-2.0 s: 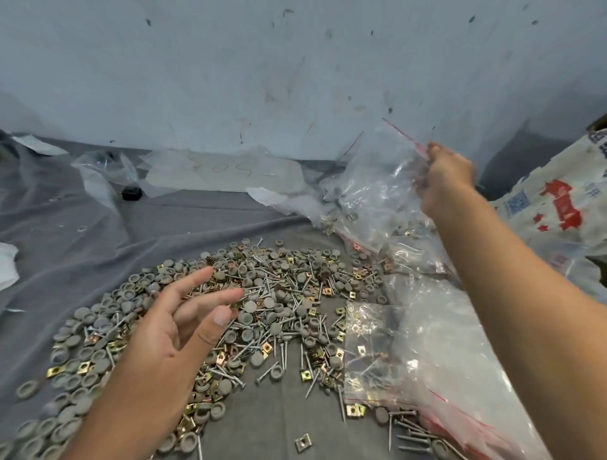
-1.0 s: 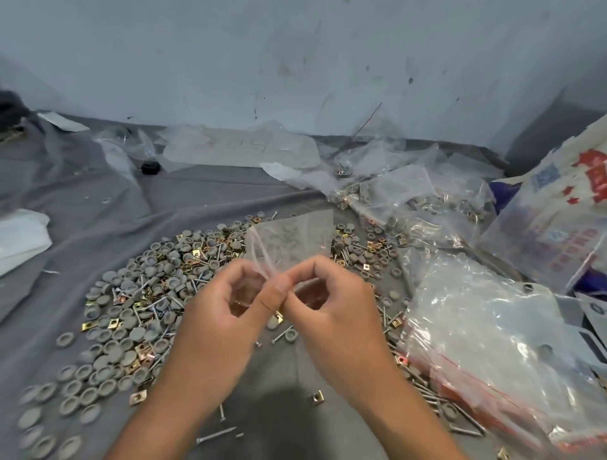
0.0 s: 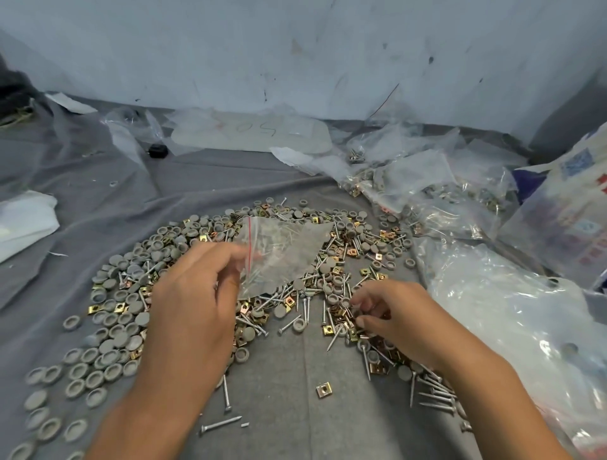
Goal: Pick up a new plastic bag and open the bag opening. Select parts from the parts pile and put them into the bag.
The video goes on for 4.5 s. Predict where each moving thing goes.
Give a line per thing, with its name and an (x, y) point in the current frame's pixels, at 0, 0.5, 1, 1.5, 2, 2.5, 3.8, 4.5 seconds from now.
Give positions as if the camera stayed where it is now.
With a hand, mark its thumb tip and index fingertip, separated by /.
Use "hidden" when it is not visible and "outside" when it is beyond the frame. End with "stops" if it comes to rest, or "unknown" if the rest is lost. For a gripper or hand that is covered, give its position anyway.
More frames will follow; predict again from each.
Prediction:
small clear zip bag with red seal: (282, 253) (295, 274) (272, 282) (272, 282) (277, 292) (277, 294) (276, 298) (271, 296)
round grey plastic cap: (347, 304) (355, 255) hidden hidden hidden hidden hidden hidden
left hand: (236, 268)/(257, 257) (300, 311)/(299, 264) (309, 320)/(314, 274) (291, 287)/(297, 258) (300, 303)/(305, 263) (301, 306)/(306, 264) stops
right hand: (354, 319)/(348, 311) (356, 264)/(355, 255) (303, 295)/(303, 273) (361, 321)/(353, 313) (377, 332)/(373, 335) (337, 279)/(329, 270) (317, 294)/(322, 282) (307, 271)/(304, 266)

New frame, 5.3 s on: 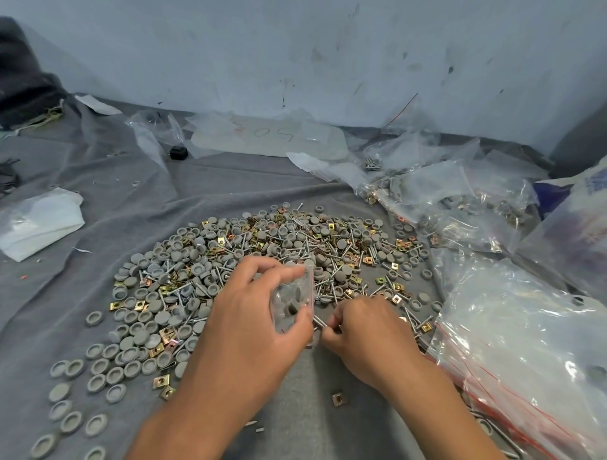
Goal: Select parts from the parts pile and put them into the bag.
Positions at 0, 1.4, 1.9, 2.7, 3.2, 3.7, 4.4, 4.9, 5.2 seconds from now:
left hand: (314, 312)/(312, 267) (325, 322)/(323, 273) (326, 322)/(322, 272) (322, 323)/(320, 273) (325, 323)/(320, 272) (323, 320)/(320, 269) (318, 317)/(317, 269) (313, 315)/(316, 268) (312, 316)/(316, 267)
right hand: (323, 322)/(336, 335) (336, 331)/(348, 316) (347, 329)/(346, 314) (328, 297)/(326, 280) (339, 271)/(350, 247) (322, 288)/(330, 264) (327, 293)/(321, 282) (345, 316)/(344, 302) (339, 321)/(335, 313)

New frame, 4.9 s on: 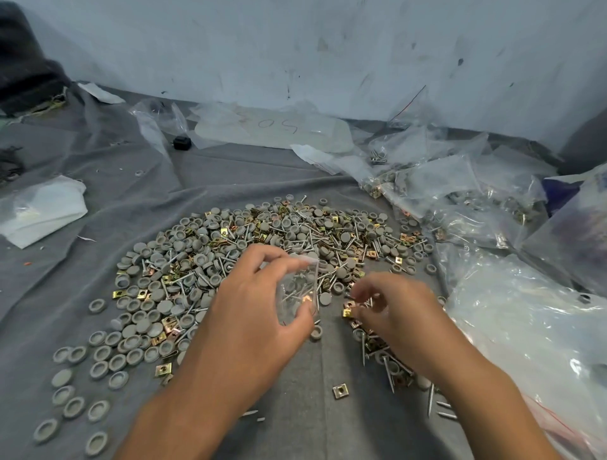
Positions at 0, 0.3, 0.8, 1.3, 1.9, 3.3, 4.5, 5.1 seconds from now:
left hand: (317, 307)/(320, 259) (315, 307)/(320, 258) (315, 307)/(322, 259) (318, 311)/(317, 264) (319, 305)/(321, 254) (315, 307)/(318, 257) (314, 306)/(315, 258) (287, 284)/(305, 258)
right hand: (348, 309)/(347, 295) (341, 314)/(338, 306) (334, 296)/(328, 290) (310, 279)/(302, 261) (353, 317)/(353, 315) (320, 263)/(316, 250) (318, 269)/(306, 251) (349, 257)/(349, 241)

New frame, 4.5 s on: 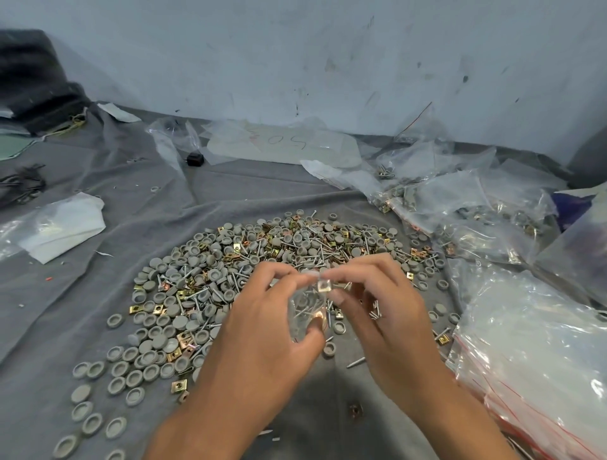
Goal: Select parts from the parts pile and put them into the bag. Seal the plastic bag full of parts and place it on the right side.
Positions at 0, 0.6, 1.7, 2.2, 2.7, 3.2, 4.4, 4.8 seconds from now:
small clear zip bag with red seal: (308, 306) (325, 303) (341, 331) (356, 317) (351, 322) (351, 329) (351, 331) (344, 334)
left hand: (329, 324)/(330, 276) (305, 303)/(323, 278) (331, 306)/(322, 262) (316, 299)/(303, 260) (309, 289)/(296, 277) (316, 300)/(304, 284) (312, 300)/(276, 295) (325, 298)/(299, 283)
right hand: (334, 287)/(322, 269) (366, 276)/(366, 261) (336, 299)/(329, 299) (367, 278)/(359, 282) (357, 288)/(350, 287) (345, 299)/(343, 296) (363, 289)/(354, 285) (359, 293)/(352, 293)

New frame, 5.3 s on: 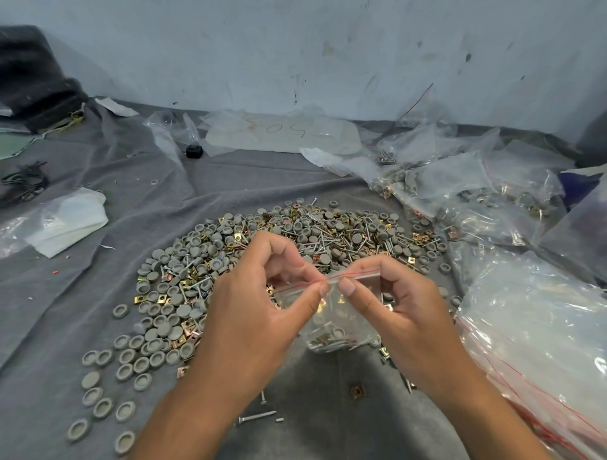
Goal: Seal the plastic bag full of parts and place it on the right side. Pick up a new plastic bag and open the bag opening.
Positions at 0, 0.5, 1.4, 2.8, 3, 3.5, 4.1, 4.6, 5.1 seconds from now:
small clear zip bag with red seal: (336, 312) (335, 314) (356, 299) (455, 178) stops
small clear zip bag with red seal: hidden hidden hidden hidden hidden (516, 316) (311, 260) (305, 272) (307, 278)
left hand: (331, 283)/(304, 269) (329, 285)/(299, 277) (336, 290)/(292, 276) (292, 241)/(282, 220) (297, 241)/(286, 226) (297, 259)/(283, 232) (287, 244)/(291, 244) (292, 237)/(262, 219) (296, 267)/(303, 268)
right hand: (341, 280)/(335, 280) (345, 277)/(340, 282) (382, 259)/(375, 257) (513, 333)/(517, 318) (499, 344)/(505, 334) (548, 338)/(541, 306) (374, 254)/(334, 260) (342, 282)/(343, 256) (311, 273)/(334, 256)

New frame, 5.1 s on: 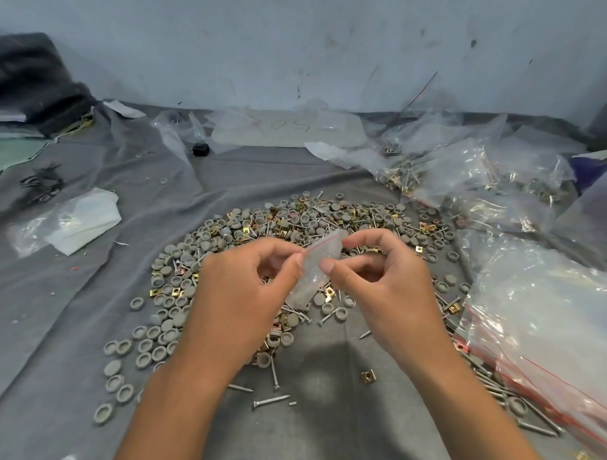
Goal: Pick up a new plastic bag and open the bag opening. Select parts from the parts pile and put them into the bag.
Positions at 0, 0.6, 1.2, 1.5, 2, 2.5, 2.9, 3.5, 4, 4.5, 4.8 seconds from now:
small clear zip bag with red seal: (315, 266) (299, 248) (326, 273) (322, 270) (326, 267) (317, 243) (290, 257) (297, 260) (309, 273) (308, 272) (291, 248)
round grey plastic cap: hidden (329, 310) (350, 247) (336, 261) (326, 271) (287, 249) hidden hidden hidden hidden hidden
round grey plastic cap: hidden hidden hidden hidden hidden (317, 304) (318, 304) (331, 249) (312, 249) hidden hidden
left hand: (305, 255)/(311, 256) (274, 252)/(294, 248) (306, 282)/(335, 270) (337, 295)/(338, 267) (325, 281)/(332, 249) (291, 247)/(297, 203) (251, 243)/(289, 231) (280, 258)/(296, 238) (291, 259)/(318, 242) (288, 265)/(314, 245) (277, 252)/(294, 227)
right hand: (319, 260)/(341, 243) (328, 310)/(326, 305) (344, 260)/(351, 243) (333, 274)/(336, 257) (345, 263)/(349, 239) (346, 308)/(354, 303) (313, 307)/(306, 296) (331, 260)/(334, 245) (316, 268)/(318, 247) (323, 272)/(319, 278) (376, 253)/(378, 245)

